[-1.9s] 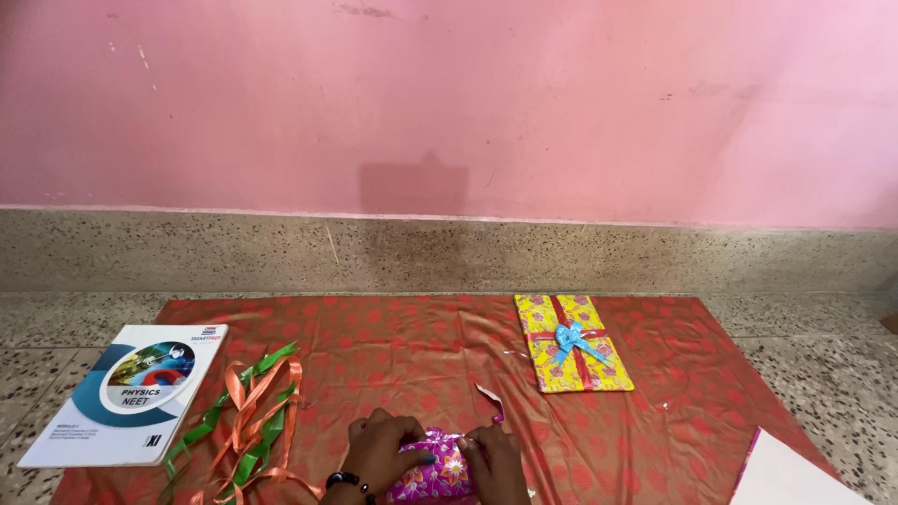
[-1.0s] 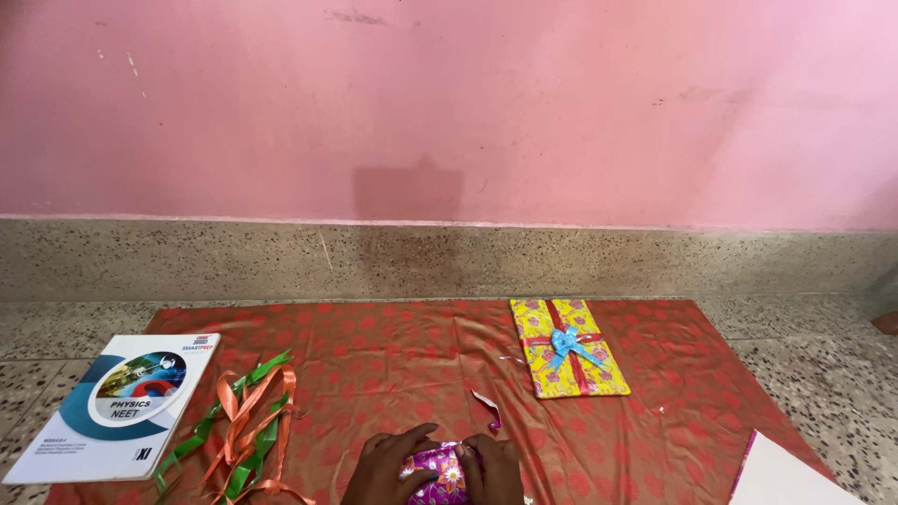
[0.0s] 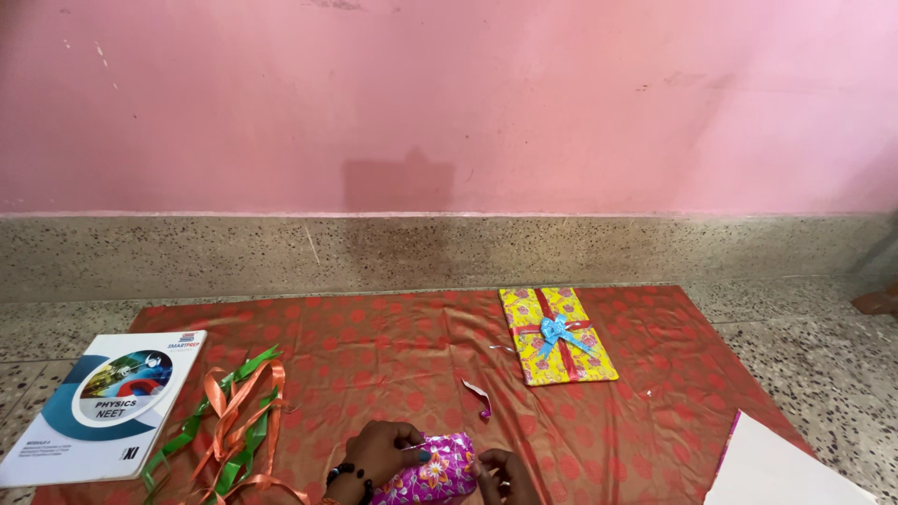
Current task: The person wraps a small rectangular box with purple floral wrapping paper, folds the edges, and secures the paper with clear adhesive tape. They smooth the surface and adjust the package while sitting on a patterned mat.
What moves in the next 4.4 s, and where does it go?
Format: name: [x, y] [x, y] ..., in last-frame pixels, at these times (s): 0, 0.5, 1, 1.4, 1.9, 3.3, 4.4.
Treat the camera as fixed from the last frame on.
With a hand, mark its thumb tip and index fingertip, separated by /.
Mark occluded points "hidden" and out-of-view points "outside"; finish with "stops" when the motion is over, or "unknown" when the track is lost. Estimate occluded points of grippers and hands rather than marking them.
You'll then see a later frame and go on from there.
left hand: [426, 459]/[419, 444] [435, 463]/[428, 447] [439, 461]/[428, 454] [444, 457]/[432, 456] [444, 450]/[439, 450] [395, 493]/[398, 467] [403, 472]/[402, 450]
right hand: [475, 468]/[484, 460] [471, 468]/[474, 462] [475, 467]/[474, 465] [478, 463]/[471, 461] [464, 480]/[476, 472] [465, 476]/[470, 477] [468, 475]/[480, 470]

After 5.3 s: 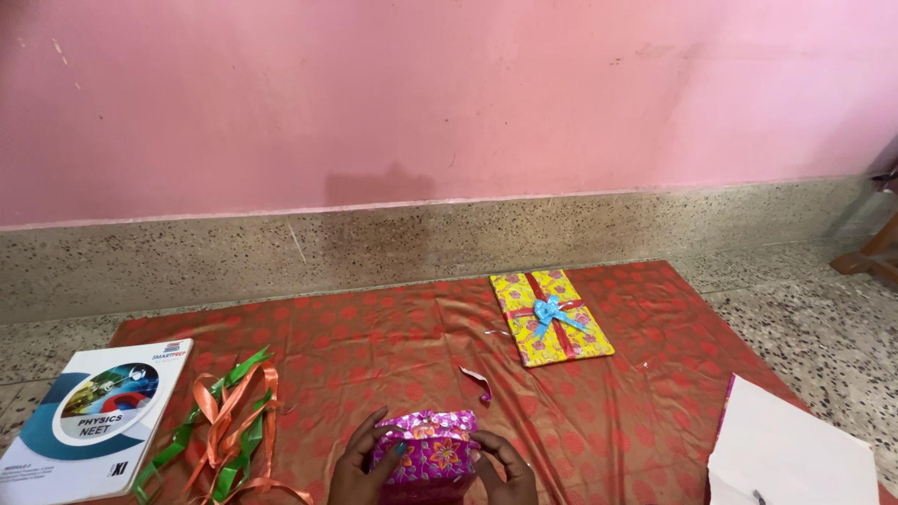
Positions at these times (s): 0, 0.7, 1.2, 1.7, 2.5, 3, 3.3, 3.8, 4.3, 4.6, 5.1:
box wrapped in purple floral paper: [424, 452] [427, 451] [425, 454] [428, 453] [428, 455] [429, 462] [429, 462] [428, 466] [426, 468] [422, 472] [426, 477]
left hand: [400, 447]/[400, 430] [407, 444]/[404, 431] [401, 450]/[399, 428] [403, 447]/[397, 423] [403, 444]/[406, 437] [409, 452]/[402, 436] [404, 455]/[400, 442] [401, 457]/[400, 445] [406, 460]/[403, 447] [403, 458]/[398, 424] [426, 464]/[412, 446]
right hand: [475, 457]/[472, 434] [464, 453]/[462, 440] [468, 458]/[474, 446] [474, 455]/[475, 443] [463, 451]/[468, 421] [470, 446]/[469, 439] [463, 449]/[462, 436] [459, 453]/[459, 440] [462, 456]/[460, 438] [450, 455]/[456, 446] [446, 449]/[450, 437]

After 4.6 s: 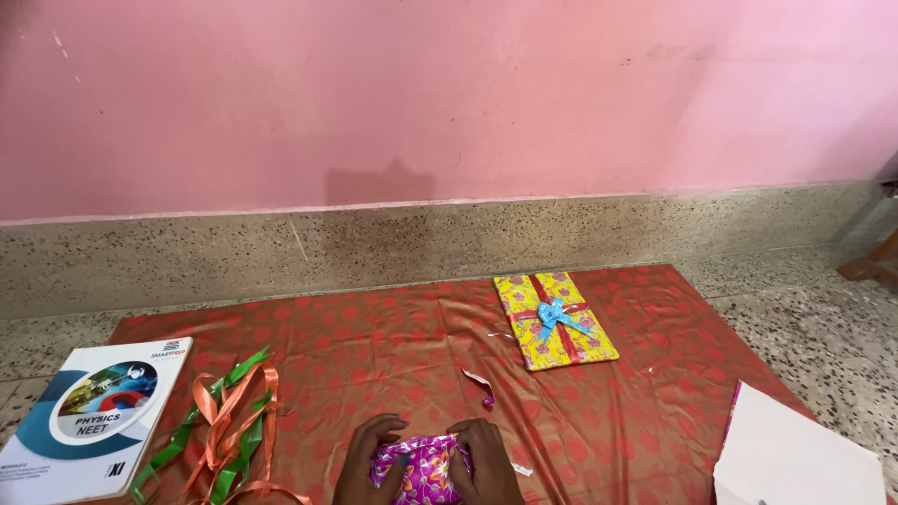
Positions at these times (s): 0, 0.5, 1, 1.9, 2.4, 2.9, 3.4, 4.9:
left hand: [405, 455]/[401, 422] [428, 462]/[414, 443] [419, 442]/[416, 437] [417, 468]/[419, 440] [414, 474]/[408, 436] [396, 499]/[391, 449] [399, 497]/[396, 448] [407, 483]/[394, 482]
right hand: [453, 453]/[458, 444] [449, 447]/[453, 435] [447, 430]/[453, 422] [462, 423]/[463, 429] [428, 463]/[420, 434] [418, 461]/[415, 453] [419, 460]/[418, 453] [416, 461]/[407, 445]

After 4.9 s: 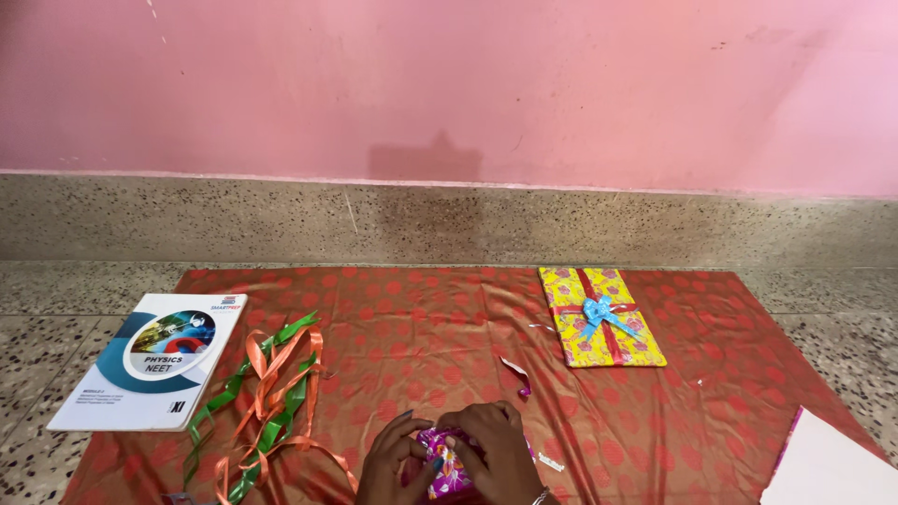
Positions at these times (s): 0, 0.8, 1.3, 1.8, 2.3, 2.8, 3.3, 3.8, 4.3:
box wrapped in purple floral paper: [446, 464] [448, 468] [447, 470] [442, 468] [452, 467] [456, 463] [461, 467] [465, 464] [453, 445]
left hand: [437, 463]/[426, 459] [424, 452]/[422, 431] [434, 470]/[432, 432] [441, 467]/[433, 434] [436, 464]/[431, 439] [433, 461]/[427, 436] [441, 458]/[434, 448] [440, 481]/[423, 434] outside/[429, 456]
right hand: [451, 443]/[444, 426] [432, 455]/[442, 439] [431, 458]/[443, 439] [437, 421]/[447, 424] [456, 399]/[463, 398] [489, 449]/[499, 419] [496, 450]/[501, 422] [507, 484]/[508, 431] outside/[500, 455]

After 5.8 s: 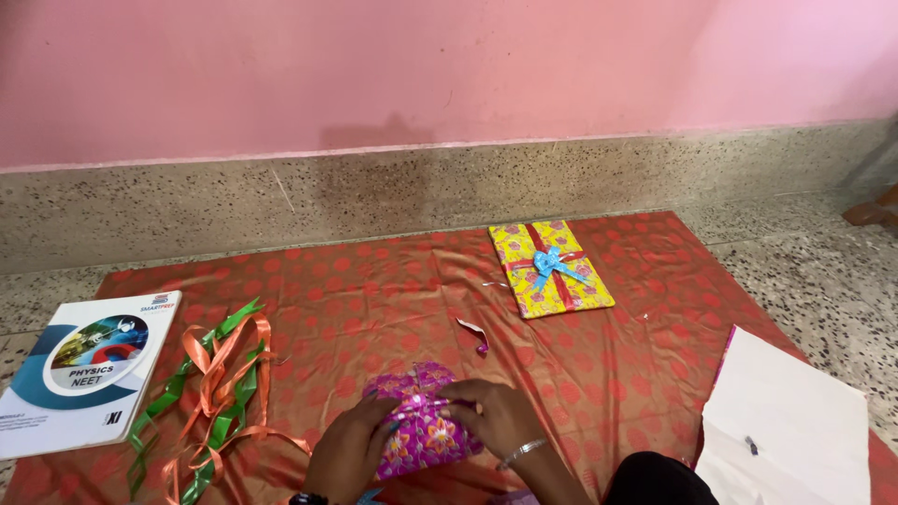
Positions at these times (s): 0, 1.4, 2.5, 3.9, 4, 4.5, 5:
box wrapped in purple floral paper: [422, 425] [414, 380] [417, 389] [413, 404] stops
left hand: [392, 422]/[394, 401] [390, 354]/[388, 352] [391, 365]/[391, 361] [399, 387]/[399, 361] [398, 383]/[401, 366] stops
right hand: [445, 411]/[444, 394] [540, 466]/[540, 451] [528, 460]/[531, 452] [420, 374]/[425, 365] [415, 373]/[420, 364] [418, 374]/[421, 365] [417, 366]/[422, 361]

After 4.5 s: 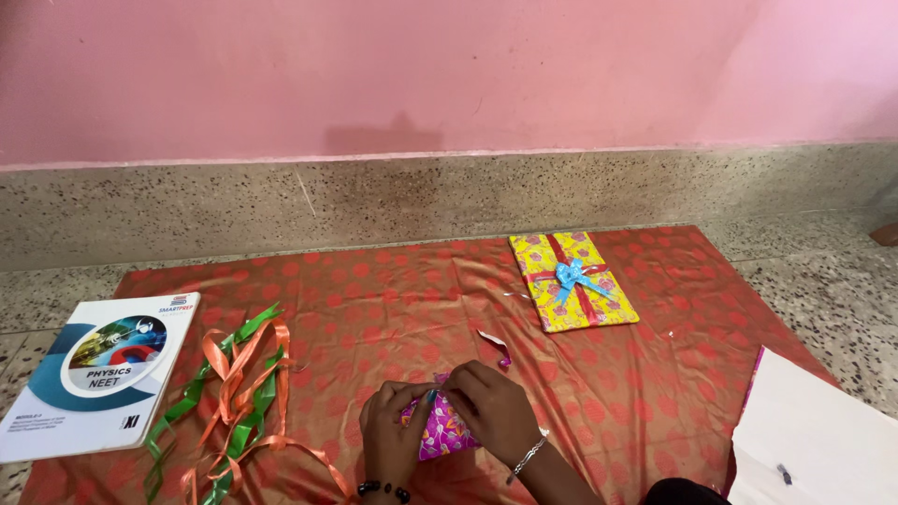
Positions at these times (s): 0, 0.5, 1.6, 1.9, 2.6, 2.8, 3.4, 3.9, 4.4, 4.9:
right hand: [448, 396]/[452, 387] [447, 387]/[452, 381] [440, 379]/[447, 375] [441, 382]/[448, 377] [440, 376]/[447, 370] [441, 383]/[449, 377] [446, 383]/[449, 376] [443, 376]/[447, 373] stops

